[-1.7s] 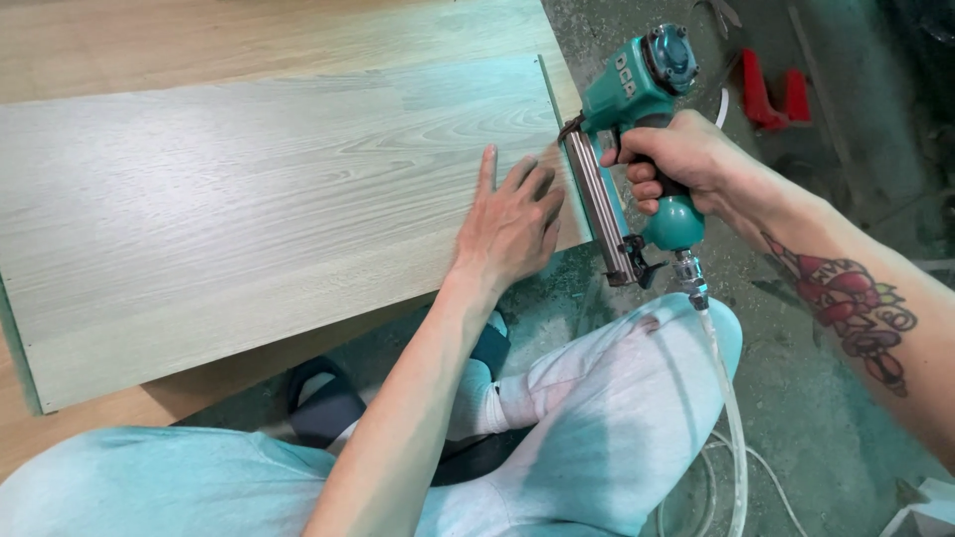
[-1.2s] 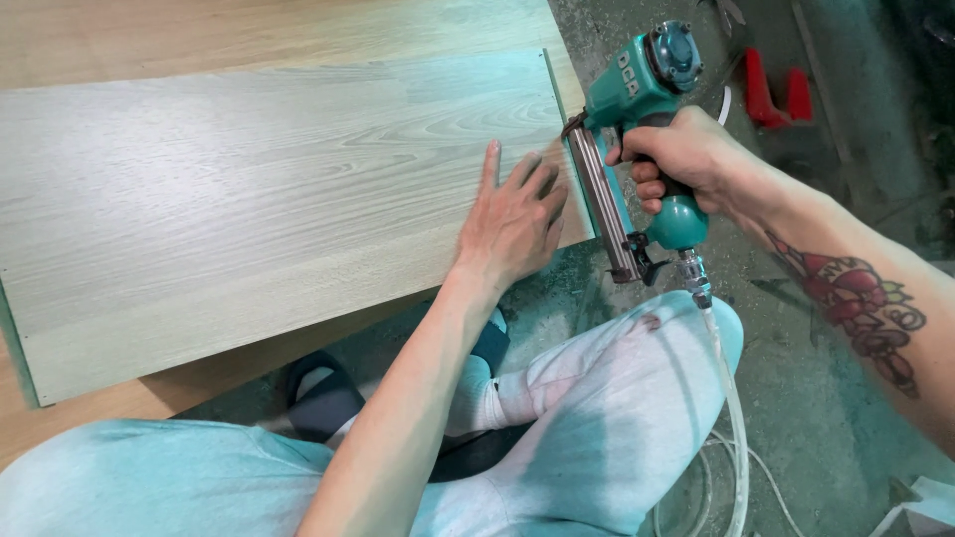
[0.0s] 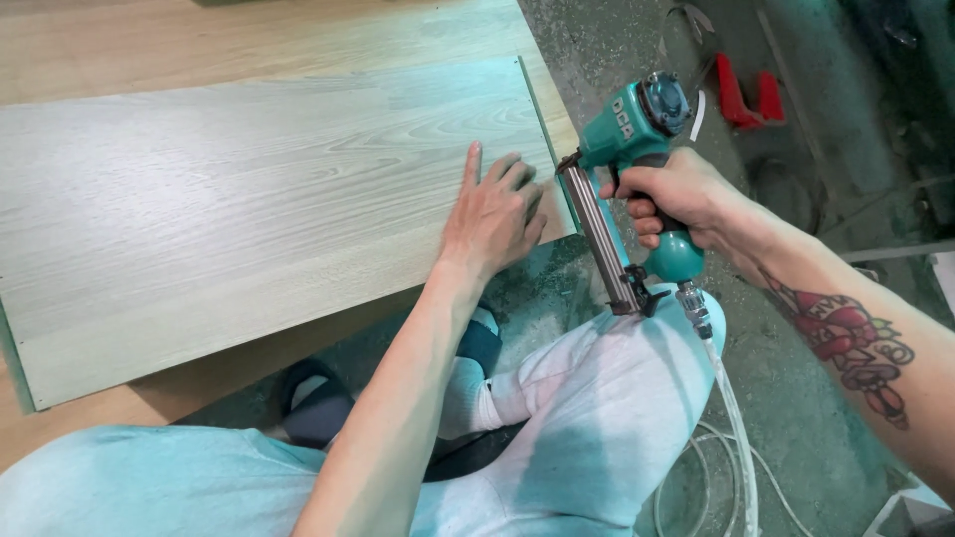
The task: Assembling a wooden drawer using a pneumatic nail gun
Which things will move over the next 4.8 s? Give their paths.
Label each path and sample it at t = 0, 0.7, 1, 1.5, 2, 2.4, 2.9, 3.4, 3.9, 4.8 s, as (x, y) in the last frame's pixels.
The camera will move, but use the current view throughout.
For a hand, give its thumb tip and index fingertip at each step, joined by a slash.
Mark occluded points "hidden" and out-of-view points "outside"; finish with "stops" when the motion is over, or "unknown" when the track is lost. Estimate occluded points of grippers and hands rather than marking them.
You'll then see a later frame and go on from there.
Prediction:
teal pneumatic nail gun with air hose: (634, 175) (629, 175) (626, 174) (656, 191) (644, 226) (647, 226) (661, 217) (723, 214) (700, 201) (689, 115)
light wood-grain drawer: (281, 231) (281, 231) (281, 231) (281, 231) (281, 231) (281, 231) (281, 231) (281, 231) (386, 173) (431, 121)
left hand: (541, 219)/(535, 194) (538, 219)/(533, 193) (539, 218)/(534, 190) (540, 217)/(534, 189) (543, 218)/(532, 187) (542, 218)/(531, 187) (537, 237)/(528, 198) (302, 319)/(266, 237) (349, 280)/(329, 190) (428, 208)/(408, 142)
right hand: (618, 190)/(615, 196) (612, 193)/(613, 200) (612, 194)/(614, 202) (635, 211)/(635, 216) (624, 247)/(626, 250) (630, 246)/(627, 249) (645, 236)/(643, 240) (710, 225)/(684, 220) (687, 208)/(661, 204) (673, 133)/(671, 135)

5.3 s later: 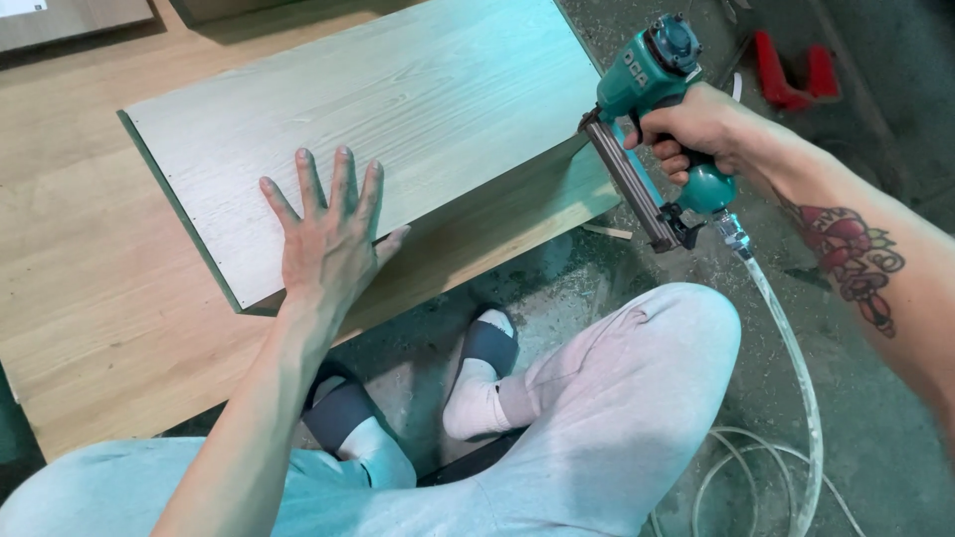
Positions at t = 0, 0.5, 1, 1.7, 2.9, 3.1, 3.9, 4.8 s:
teal pneumatic nail gun with air hose: (654, 116) (655, 121) (630, 130) (566, 168) (562, 161) (537, 171) (533, 178) (486, 188)
light wood-grain drawer: (380, 152) (381, 155) (377, 169) (360, 173) (361, 180) (379, 171) (383, 164) (388, 152)
left hand: (407, 231)/(374, 160) (409, 235)/(376, 163) (319, 294)/(261, 213) (317, 285)/(264, 213) (325, 279)/(271, 208) (351, 266)/(298, 200) (364, 263)/(312, 198) (341, 281)/(326, 202)
right hand: (645, 135)/(632, 147) (649, 138)/(641, 153) (618, 142)/(612, 155) (560, 186)/(572, 190) (555, 179)/(556, 185) (531, 187)/(535, 193) (531, 196)/(534, 199) (489, 207)/(489, 209)

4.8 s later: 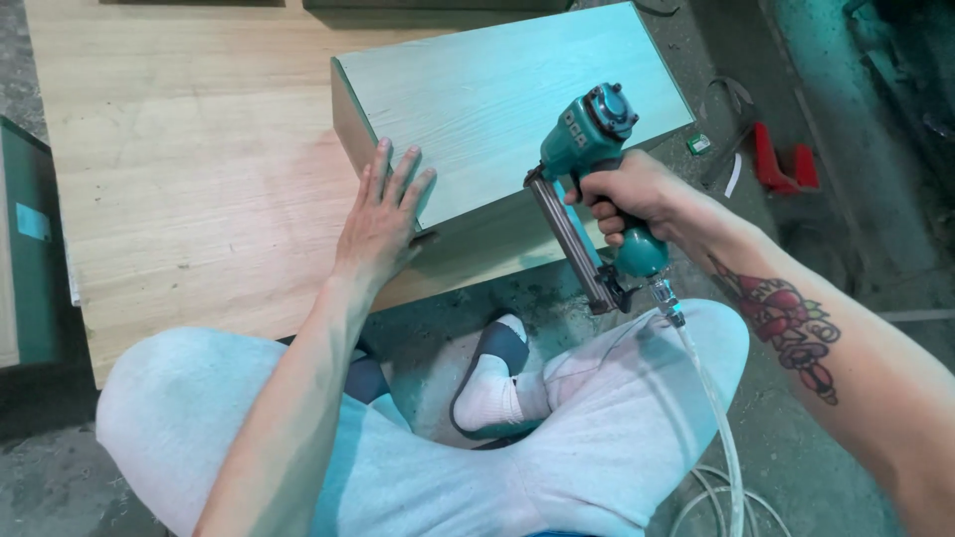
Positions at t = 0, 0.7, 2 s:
teal pneumatic nail gun with air hose: (589, 180) (582, 184) (538, 202)
right hand: (587, 197)/(588, 198) (579, 200)/(579, 204) (529, 215)/(525, 229)

